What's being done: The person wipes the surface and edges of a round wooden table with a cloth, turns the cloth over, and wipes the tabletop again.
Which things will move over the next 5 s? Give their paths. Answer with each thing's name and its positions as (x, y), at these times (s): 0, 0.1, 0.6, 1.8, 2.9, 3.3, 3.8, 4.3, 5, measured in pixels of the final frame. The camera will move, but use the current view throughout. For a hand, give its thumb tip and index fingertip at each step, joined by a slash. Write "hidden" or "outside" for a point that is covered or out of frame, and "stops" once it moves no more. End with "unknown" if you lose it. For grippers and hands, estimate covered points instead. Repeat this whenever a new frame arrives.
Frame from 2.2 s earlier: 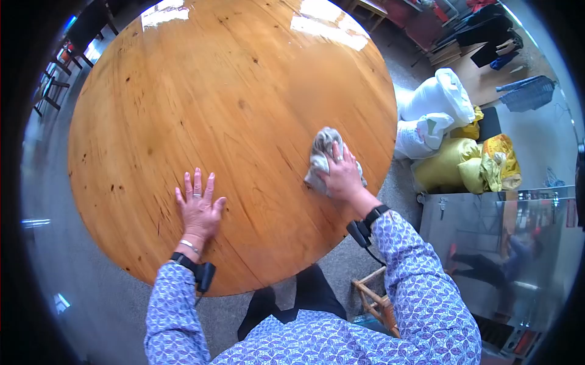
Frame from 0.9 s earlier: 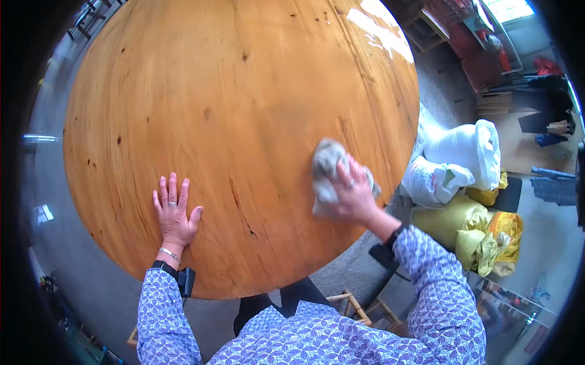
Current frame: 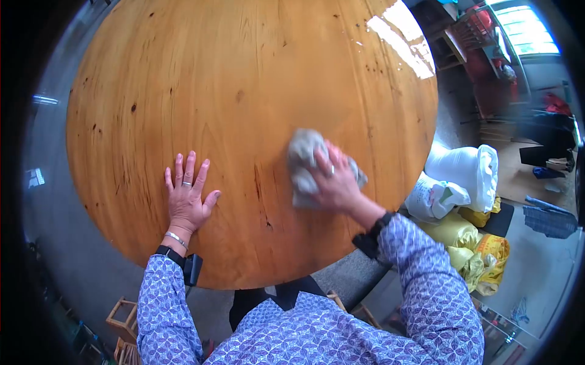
grey cleaning cloth: (318, 170) (310, 113) (314, 194) (286, 77) (341, 242) (421, 157) (390, 209) (412, 183) (433, 120)
right hand: (309, 185)/(306, 162) (295, 124)/(298, 96) (311, 213)/(303, 191) (262, 87)/(272, 61) (334, 259)/(342, 245) (426, 153)/(435, 150) (394, 204)/(393, 198) (413, 182)/(422, 174) (426, 121)/(437, 116)

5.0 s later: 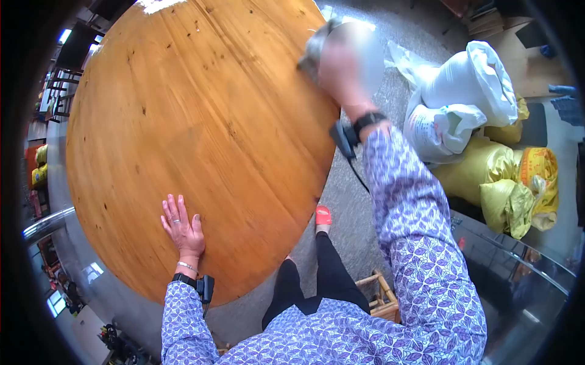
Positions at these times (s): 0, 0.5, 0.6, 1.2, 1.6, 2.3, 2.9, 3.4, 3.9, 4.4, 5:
grey cleaning cloth: (324, 50) (310, 67) (310, 40) (283, 139) (272, 57) (184, 105) (219, 75) (266, 145) (221, 94) (235, 109) (242, 96)
right hand: (314, 59)/(328, 42) (304, 83)/(309, 54) (299, 47)/(313, 25) (281, 154)/(276, 134) (257, 67)/(262, 42) (176, 123)/(171, 97) (213, 94)/(207, 69) (274, 169)/(251, 152) (188, 78)/(201, 57) (208, 120)/(213, 107) (211, 100)/(220, 85)

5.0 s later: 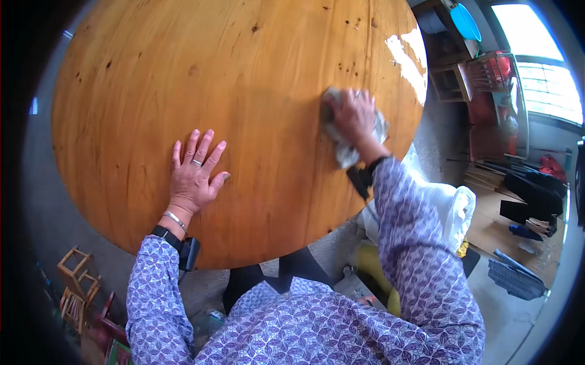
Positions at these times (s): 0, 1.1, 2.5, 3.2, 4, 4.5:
grey cleaning cloth: (352, 125) (322, 168) (339, 135) (311, 118) (320, 112) (328, 101)
right hand: (329, 100)/(343, 97) (288, 167)/(291, 150) (315, 121)/(322, 101) (277, 105)/(287, 74) (295, 87)/(309, 68) (314, 71)/(321, 58)

